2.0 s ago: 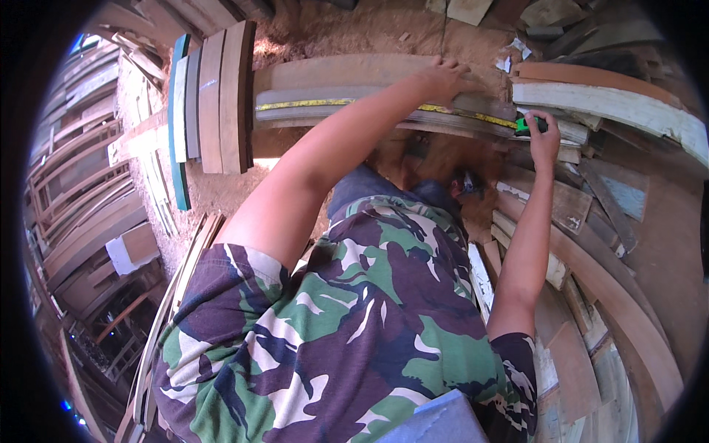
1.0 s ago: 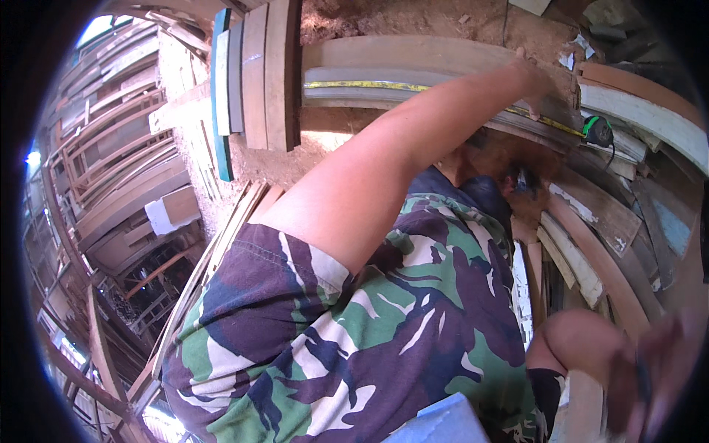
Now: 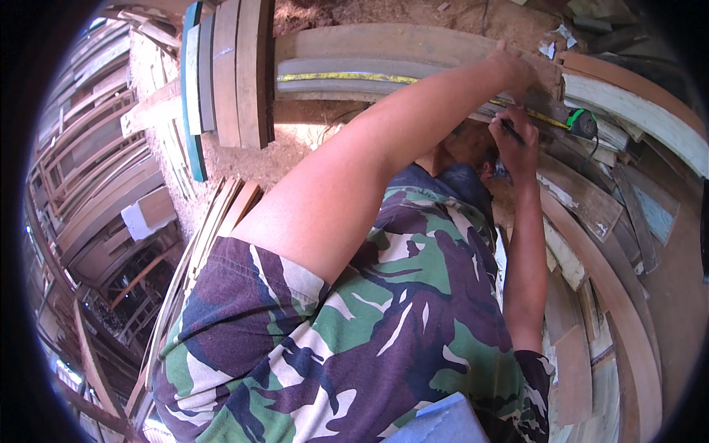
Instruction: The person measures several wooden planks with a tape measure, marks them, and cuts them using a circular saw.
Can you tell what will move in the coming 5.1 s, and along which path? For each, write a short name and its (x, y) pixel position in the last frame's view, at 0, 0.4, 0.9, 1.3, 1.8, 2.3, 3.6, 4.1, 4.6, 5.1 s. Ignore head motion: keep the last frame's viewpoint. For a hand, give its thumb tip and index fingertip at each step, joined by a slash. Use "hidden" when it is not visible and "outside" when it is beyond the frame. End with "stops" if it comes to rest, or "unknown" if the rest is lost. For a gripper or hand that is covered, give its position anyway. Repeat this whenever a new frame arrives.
green and black tape measure: (582, 123) (582, 123) (583, 122) (586, 130) (527, 98) (311, 86) (196, 105) stops
grey wooden plank: (404, 82) (404, 82) (404, 82) (404, 82) (404, 82) (404, 82) (419, 78) (535, 100) (538, 94) (569, 114)
red circular saw: (494, 167) (494, 167) (494, 167) (494, 167) (494, 167) (494, 167) (494, 167) (494, 167) (494, 167) (499, 199)
black marker pen: (512, 132) (570, 150) (594, 124) (596, 141) (554, 119) (372, 80) hidden hidden hidden hidden
left hand: (518, 109)/(530, 84) (516, 109)/(529, 82) (509, 125)/(509, 104) (409, 101)/(414, 102) (332, 49)/(357, 40) (305, 64)/(332, 67) (351, 89)/(364, 55) (445, 90)/(469, 61) (440, 91)/(447, 40) (461, 97)/(485, 62)
right hand: (496, 121)/(502, 115) (560, 113)/(564, 110) (576, 113)/(594, 114) (580, 126)/(602, 121) (520, 98)/(546, 86) (349, 73)/(348, 54) outside (482, 195)/(482, 195) (470, 149)/(476, 148) (501, 203)/(505, 202)

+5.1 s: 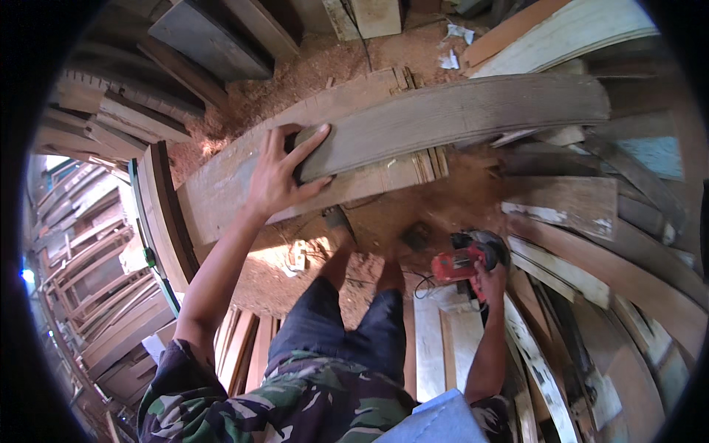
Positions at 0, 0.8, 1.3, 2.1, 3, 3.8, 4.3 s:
grey wooden plank: (454, 116) (425, 124) (424, 125) (393, 139) (348, 142) (202, 204) (153, 210)
red circular saw: (470, 261) (432, 239) (433, 222) (428, 169) (421, 116) (536, 404) outside
left hand: (325, 182)/(323, 126) (355, 173)/(326, 120) (354, 177)/(328, 123) (351, 180)/(332, 129) (358, 174)/(335, 124) (227, 223)/(202, 204) (174, 201)/(163, 213)
right hand: (476, 264)/(482, 260) (433, 271)/(457, 262) (437, 256)/(460, 249) (441, 215)/(460, 207) (441, 156)/(455, 125) (547, 384)/(556, 376) (497, 428)/(502, 417)

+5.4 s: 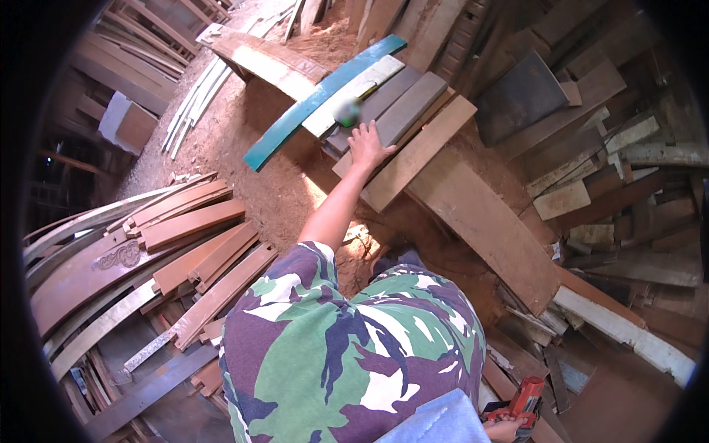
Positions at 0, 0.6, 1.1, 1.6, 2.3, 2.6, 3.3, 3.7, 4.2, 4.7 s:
green and black tape measure: (348, 114) (348, 114) (348, 114) (348, 114) (348, 114) (348, 114) (348, 114) (321, 143) (388, 184) (455, 219)
grey wooden plank: (399, 119) (401, 111) (399, 116) (399, 116) (399, 116) (396, 115) (441, 150) (405, 140) (394, 140) (401, 147)
red circular saw: (523, 406) (533, 383) (551, 339) (552, 279) (534, 274) stops
left hand: (393, 149)/(370, 120) (398, 149)/(375, 123) (321, 147)/(326, 138) (276, 203)/(279, 193) (339, 161)/(336, 150) (388, 151)/(381, 122) (381, 120)/(363, 103) (330, 140)/(314, 139) (385, 173)/(392, 179) (369, 117)/(367, 123)
right hand: (523, 416)/(519, 416) (543, 391)/(529, 392) (548, 339)/(559, 346) (529, 273)/(529, 276) (510, 265)/(512, 265) (495, 265)/(502, 260) (448, 177)/(457, 190) (427, 162)/(437, 168) (381, 182)/(391, 173) (451, 216)/(454, 213)

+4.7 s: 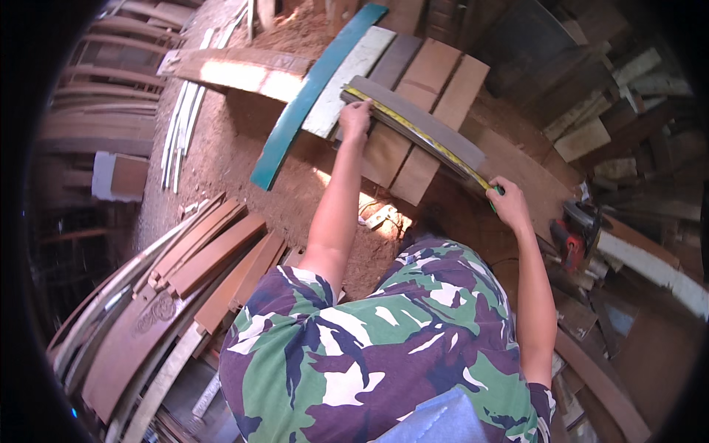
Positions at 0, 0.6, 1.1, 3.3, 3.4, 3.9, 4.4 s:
green and black tape measure: (495, 195) (497, 195) (496, 193) (510, 286) (509, 290) (508, 287) (513, 275)
grey wooden plank: (415, 124) (411, 126) (414, 124) (338, 57) (346, 77) stops
left hand: (370, 99)/(370, 105) (367, 100)/(363, 115) (365, 101)/(366, 109) (351, 73)/(317, 62) (362, 86)/(329, 73) (358, 78)/(328, 71) (281, 126)/(266, 124)
right hand: (489, 191)/(490, 185) (491, 188)/(492, 187) (489, 187)/(491, 185) (514, 265)/(514, 267) (513, 268)/(512, 270) (513, 270)/(511, 270) (514, 258)/(517, 261)

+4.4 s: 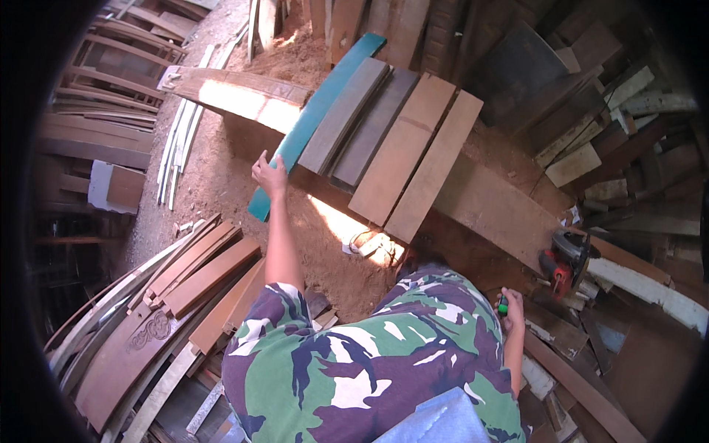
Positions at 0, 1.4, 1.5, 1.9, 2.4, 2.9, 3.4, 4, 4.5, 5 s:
green and black tape measure: (502, 305) (496, 277) (491, 273) (440, 270) (444, 261) (476, 220) (507, 212) (509, 199) (520, 211) (523, 227)
red circular saw: (566, 261) (566, 261) (566, 261) (566, 261) (557, 247) (500, 370) (445, 372) (472, 347) (480, 317) (480, 317)
left hand: (280, 156)/(265, 152) (500, 275)/(497, 268) (493, 274)/(489, 267) (446, 255)/(439, 259) (449, 242)/(444, 249) (480, 228)/(465, 208) (499, 217)/(505, 194) (516, 204)/(512, 182) (516, 214)/(515, 193) (495, 273)/(503, 252)
right hand: (504, 288)/(506, 290) (503, 280)/(499, 263) (512, 285)/(515, 272) (520, 248)/(522, 242) (531, 251)/(533, 248) (494, 356)/(508, 349) (449, 360)/(452, 361) (470, 334)/(471, 336) (465, 316)/(468, 308) (472, 326)/(470, 321)

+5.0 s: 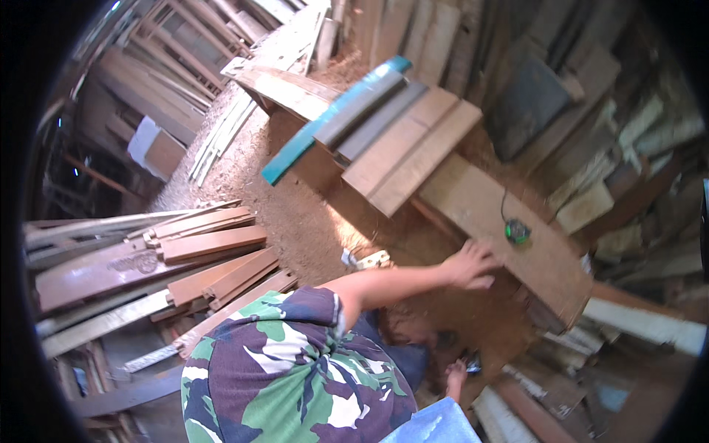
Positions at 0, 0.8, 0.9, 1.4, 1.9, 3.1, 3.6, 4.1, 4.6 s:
left hand: (487, 283)/(499, 260) (267, 285)/(267, 291) (305, 311)/(305, 312) (279, 285)/(283, 292) (273, 211)/(273, 212) (253, 229)/(253, 233) (182, 113)/(220, 99) (185, 108)/(225, 94) (180, 107)/(223, 92)
right hand: (458, 362)/(456, 357) (415, 184)/(427, 165) (415, 172)/(435, 157) (420, 173)/(443, 167) (424, 171)/(447, 170) (414, 165)/(438, 161) (437, 174)/(462, 172) stops

